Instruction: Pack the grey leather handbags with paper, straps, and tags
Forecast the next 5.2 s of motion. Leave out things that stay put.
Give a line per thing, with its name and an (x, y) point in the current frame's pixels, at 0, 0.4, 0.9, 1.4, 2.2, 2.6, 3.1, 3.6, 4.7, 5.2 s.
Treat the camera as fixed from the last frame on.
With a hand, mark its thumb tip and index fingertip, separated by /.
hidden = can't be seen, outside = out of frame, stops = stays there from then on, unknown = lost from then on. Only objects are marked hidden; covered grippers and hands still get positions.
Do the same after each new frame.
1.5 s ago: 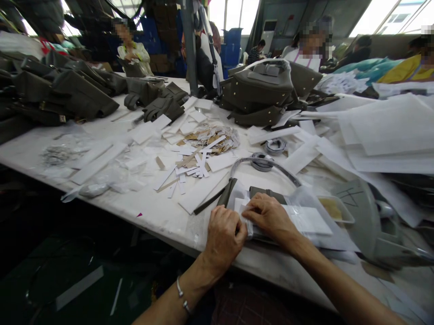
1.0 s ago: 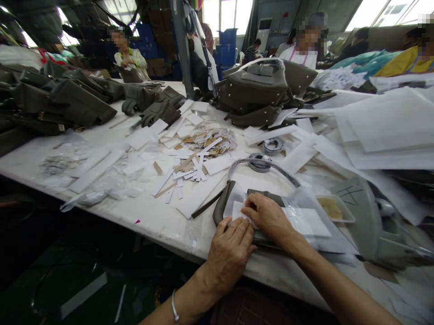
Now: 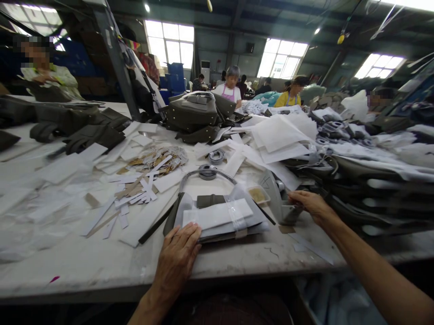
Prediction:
grey leather handbag wrapped in white sheets: (217, 216) (214, 215) (208, 219) (204, 213) (203, 213) (211, 214) (211, 230) (203, 228) (197, 221) (197, 221)
coiled grey strap: (207, 172) (207, 172) (207, 172) (207, 172) (207, 172) (207, 172) (207, 172) (207, 173) (197, 198) (195, 198)
piece of clear tape: (288, 199) (298, 238) (199, 223) (193, 222) (194, 218) (191, 221) (197, 247) (194, 252) hidden hidden
left hand: (196, 241)/(204, 230) (196, 240)/(203, 230) (198, 242)/(203, 232) (198, 243)/(203, 232) (197, 241)/(202, 230) (200, 245)/(204, 231) (172, 220)/(173, 220) (180, 203)/(181, 195) (173, 178)/(176, 180) (157, 171)/(159, 171)
right hand: (290, 193)/(291, 197) (302, 224)/(307, 230) (202, 220)/(205, 224) (194, 218)/(195, 210) (193, 203)/(195, 204) (192, 205)/(192, 206) (197, 219)/(195, 211) (208, 169)/(211, 164) (196, 191)/(196, 191) (196, 191)/(195, 191)

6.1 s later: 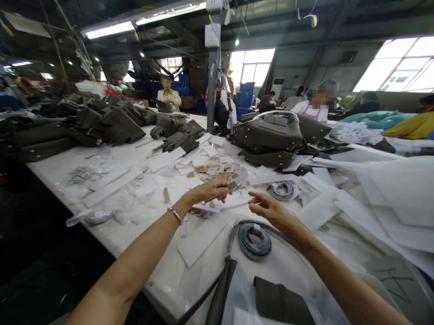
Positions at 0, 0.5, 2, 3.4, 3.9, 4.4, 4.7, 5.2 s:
coiled grey strap: (254, 239) (254, 239) (255, 240) (256, 236) (254, 235) (255, 236) (255, 243) (262, 248)
white paper strip: (235, 183) (287, 210) (260, 227) (247, 220) (256, 213) (261, 222) (262, 235) (262, 239)
brown cardboard strip: hidden (212, 204) (269, 214) stops
left hand: (228, 190)/(230, 195) (220, 198)/(221, 196) (259, 225)/(255, 234) (259, 214)/(255, 228) (257, 219)/(249, 222) (258, 221)/(255, 226) (265, 238)/(259, 226) (263, 247)/(263, 238)
right hand: (249, 207)/(246, 195) (272, 211)/(272, 211) (266, 235)/(270, 236) (262, 230)/(252, 223) (262, 226)/(257, 228) (260, 228)/(263, 222) (262, 232)/(267, 235) (263, 239)/(268, 242)

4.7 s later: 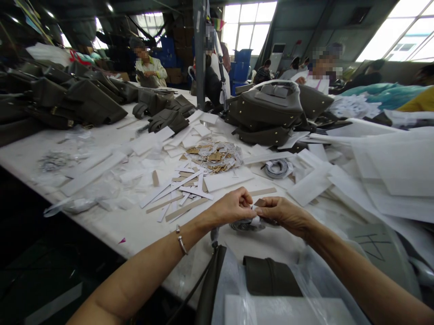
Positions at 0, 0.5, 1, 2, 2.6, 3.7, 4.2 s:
coiled grey strap: (248, 221) (255, 226) (256, 226) (247, 227) (255, 218) (250, 217) (242, 215)
white paper strip: (255, 214) (254, 218) (252, 216) (248, 211) (250, 209) (249, 207) (247, 205)
piece of clear tape: hidden hidden hidden hidden outside hidden (248, 209)
left hand: (257, 216)/(251, 205) (255, 225)/(255, 216) (255, 228)/(256, 211) (252, 219)/(253, 207) (254, 215)/(251, 206) (249, 212)/(249, 203) (250, 212)/(247, 202)
right hand: (255, 212)/(260, 213) (256, 218)/(261, 220) (259, 222)/(260, 223) (249, 231)/(247, 206) outside unknown

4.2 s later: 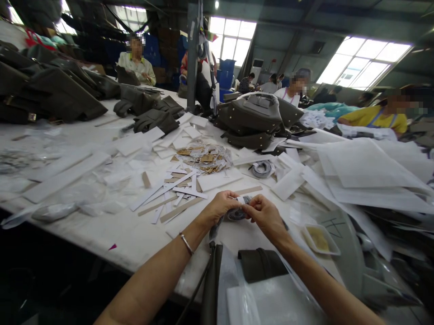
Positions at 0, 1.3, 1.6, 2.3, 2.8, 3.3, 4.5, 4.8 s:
coiled grey strap: (238, 209) (255, 214) (253, 216) (249, 217) (250, 214) (248, 207) stops
coiled grey strap: (262, 168) (262, 168) (262, 168) (263, 172) (260, 183) stops
brown hang tag with string: hidden hidden hidden hidden (200, 166) (201, 186) (254, 257) (267, 260)
left hand: (244, 206)/(240, 199) (200, 193)/(201, 190) (208, 187)/(208, 188) (246, 172)/(245, 170) (209, 172)/(205, 169) (215, 145)/(209, 151) (262, 201)/(259, 191) (274, 199)/(288, 203)
right hand: (242, 204)/(250, 207) (255, 205)/(252, 204) (253, 207)/(247, 200) (252, 206)/(247, 199) (252, 206)/(247, 198) (256, 201)/(250, 186) (279, 231)/(274, 217) (292, 231)/(282, 214)

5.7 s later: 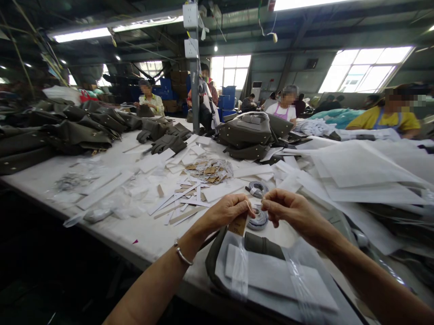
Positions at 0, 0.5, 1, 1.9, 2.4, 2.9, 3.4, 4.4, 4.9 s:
brown hang tag with string: (238, 226) (228, 220) (264, 240) (247, 230) (242, 228) (236, 225) (238, 228) hidden hidden
piece of clear tape: (241, 269) (241, 269) (248, 279) (248, 282) (246, 278) (245, 279) (245, 279) (247, 282) (246, 283)
left hand: (254, 203)/(254, 215) (247, 217)/(247, 220) (228, 210)/(230, 211) (225, 213)/(226, 213) (223, 206)/(223, 208) (225, 204)/(224, 207) (225, 204)/(224, 207) (227, 210)/(227, 212) (228, 209)/(227, 212)
right hand: (261, 202)/(265, 209) (262, 189)/(258, 199) (235, 216)/(239, 219) (237, 223)/(233, 216) (236, 224)/(230, 217) (243, 225)/(229, 222) (243, 228)/(227, 226) (232, 214)/(236, 218) (242, 223)/(230, 221)

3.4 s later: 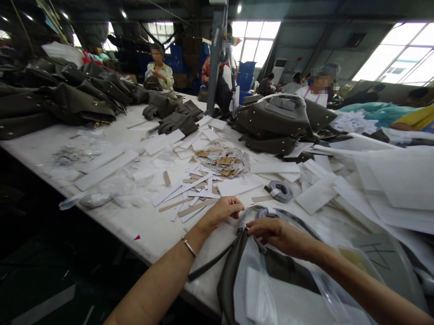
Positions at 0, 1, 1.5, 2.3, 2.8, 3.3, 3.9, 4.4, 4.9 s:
grey leather handbag wrapped in white sheets: (288, 289) (287, 289) (286, 285) (285, 294) (285, 288) (286, 288) (287, 290) (290, 299) (285, 295)
brown hang tag with string: (260, 242) hidden hidden (258, 230) hidden hidden hidden (236, 227) (229, 228)
left hand: (246, 208)/(242, 210) (245, 214)/(245, 216) (247, 213)/(244, 216) (247, 215)/(245, 217) (247, 214)/(244, 216) (246, 209)/(244, 210) (248, 210)/(245, 209) (246, 218)/(241, 215) (249, 220)/(236, 221)
right hand: (266, 242)/(246, 236) (253, 223)/(256, 225) (263, 232)/(247, 227) (262, 236)/(251, 230) (254, 214)/(254, 219) (242, 216)/(245, 212) (244, 211)/(249, 212) (274, 223)/(273, 219) outside

